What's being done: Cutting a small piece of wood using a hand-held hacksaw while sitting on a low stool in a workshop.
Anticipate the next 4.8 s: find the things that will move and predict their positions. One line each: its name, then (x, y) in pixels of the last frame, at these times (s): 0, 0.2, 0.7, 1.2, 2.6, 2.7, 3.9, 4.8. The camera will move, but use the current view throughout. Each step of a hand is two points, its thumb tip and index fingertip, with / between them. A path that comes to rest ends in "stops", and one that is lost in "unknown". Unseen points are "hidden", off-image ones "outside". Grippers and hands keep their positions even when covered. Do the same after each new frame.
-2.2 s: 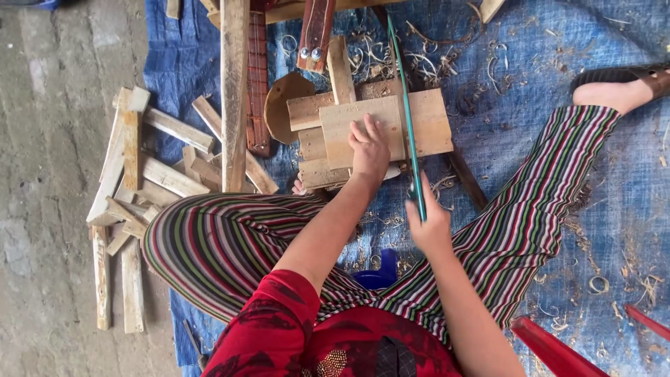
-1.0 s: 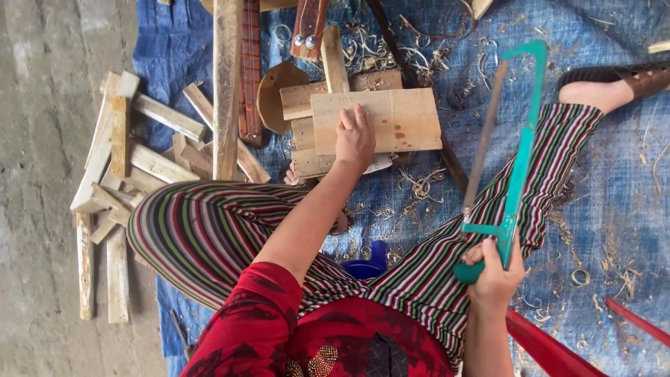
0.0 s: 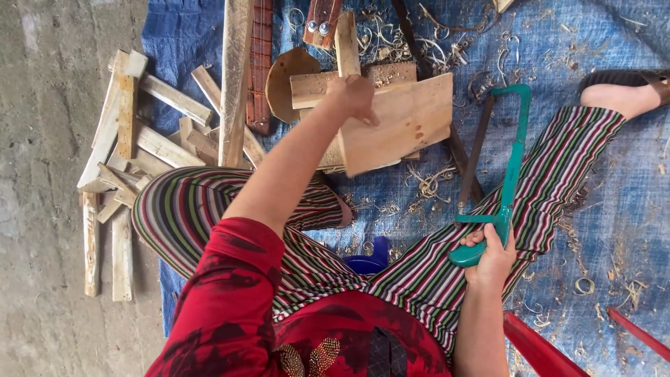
teal hacksaw: (508, 173) (508, 172) (508, 172) (440, 136) (419, 157) (419, 157) (420, 156) (434, 145)
flat rectangular wooden board: (396, 124) (406, 111) (381, 110) (377, 112) (382, 107) (382, 106) (387, 105) (388, 95)
left hand: (372, 129)/(354, 104) (383, 112)/(370, 99) (355, 127)/(361, 116) (351, 130)/(364, 104) (358, 122)/(370, 94) (359, 122)/(371, 94) (360, 124)/(372, 95) (387, 101)/(371, 68)
right hand: (489, 225)/(500, 214) (490, 223)/(495, 214) (487, 221)/(508, 207) (427, 222)/(445, 198) (411, 255)/(431, 225) (412, 254)/(433, 225) (421, 241)/(440, 201) (433, 234)/(448, 209)

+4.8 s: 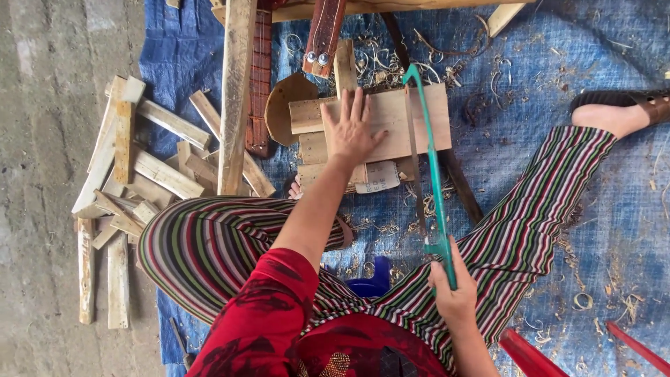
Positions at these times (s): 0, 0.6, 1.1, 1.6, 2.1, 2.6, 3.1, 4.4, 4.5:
teal hacksaw: (433, 176) (419, 128) (417, 119) (420, 140) (416, 138) (417, 107) (422, 169) (413, 120) (415, 150)
right hand: (435, 266)/(449, 241) (419, 217)/(430, 192) (413, 208)/(425, 186) (415, 233)/(425, 210) (414, 229)/(424, 205) (411, 195)/(421, 172) (417, 261)/(431, 235) (408, 209)/(418, 186) (411, 238)/(420, 215)

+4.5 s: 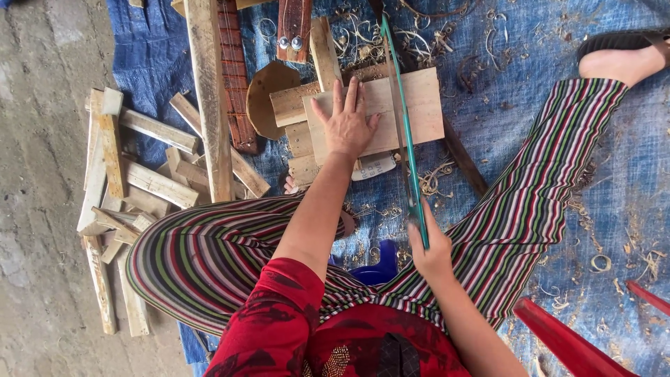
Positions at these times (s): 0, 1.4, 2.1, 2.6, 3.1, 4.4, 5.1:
teal hacksaw: (406, 131) (399, 93) (400, 87) (411, 146) (408, 144) (399, 93) (402, 85)
right hand: (410, 225)/(419, 199) (404, 187)/(411, 163) (401, 183)/(413, 158) (416, 239)/(424, 213) (413, 238)/(421, 212) (405, 187)/(412, 162) (407, 179)/(415, 155)

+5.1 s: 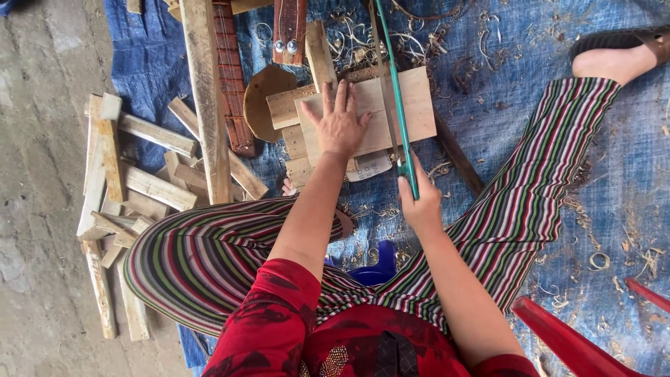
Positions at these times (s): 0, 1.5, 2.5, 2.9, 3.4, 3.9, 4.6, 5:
teal hacksaw: (396, 86) (397, 105) (399, 112) (400, 128) (404, 145) (391, 89) (391, 87) (409, 153)
right hand: (402, 178)/(410, 154) (404, 195)/(410, 171) (404, 203)/(411, 178) (407, 219)/(415, 194) (408, 238)/(416, 212) (395, 183)/(404, 159) (394, 178)/(404, 156) (412, 246)/(421, 220)

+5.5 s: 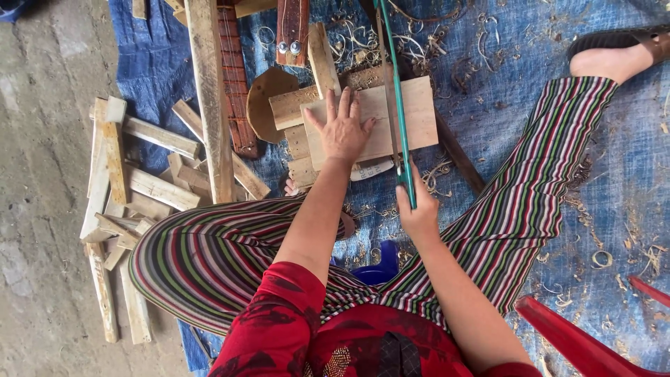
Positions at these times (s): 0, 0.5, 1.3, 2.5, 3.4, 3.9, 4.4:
teal hacksaw: (398, 94) (398, 112) (399, 103) (407, 128) (402, 125) (399, 95) (409, 153)
right hand: (400, 188)/(409, 164) (402, 202)/(409, 178) (404, 193)/(411, 170) (408, 219)/(417, 195) (407, 215)/(414, 191) (401, 185)/(410, 161) (417, 245)/(425, 218)

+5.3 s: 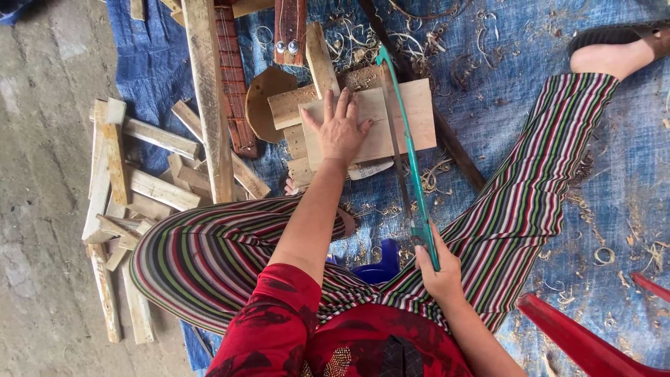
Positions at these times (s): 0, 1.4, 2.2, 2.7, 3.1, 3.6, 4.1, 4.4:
teal hacksaw: (411, 156) (393, 120) (387, 102) (389, 105) (389, 107) (389, 104) (392, 112) (403, 159)
left hand: (368, 120)/(354, 95) (363, 126)/(347, 98) (426, 141)/(422, 128) outside (468, 331)/(485, 331) (377, 137)/(363, 110) (365, 156)/(349, 92) (365, 153)/(349, 89)
right hand: (419, 248)/(428, 222) (404, 211)/(409, 185) (406, 198)/(414, 175) (406, 198)/(414, 174) (405, 199)/(413, 176) (405, 198)/(412, 174) (405, 203)/(412, 179) (419, 246)/(425, 220)

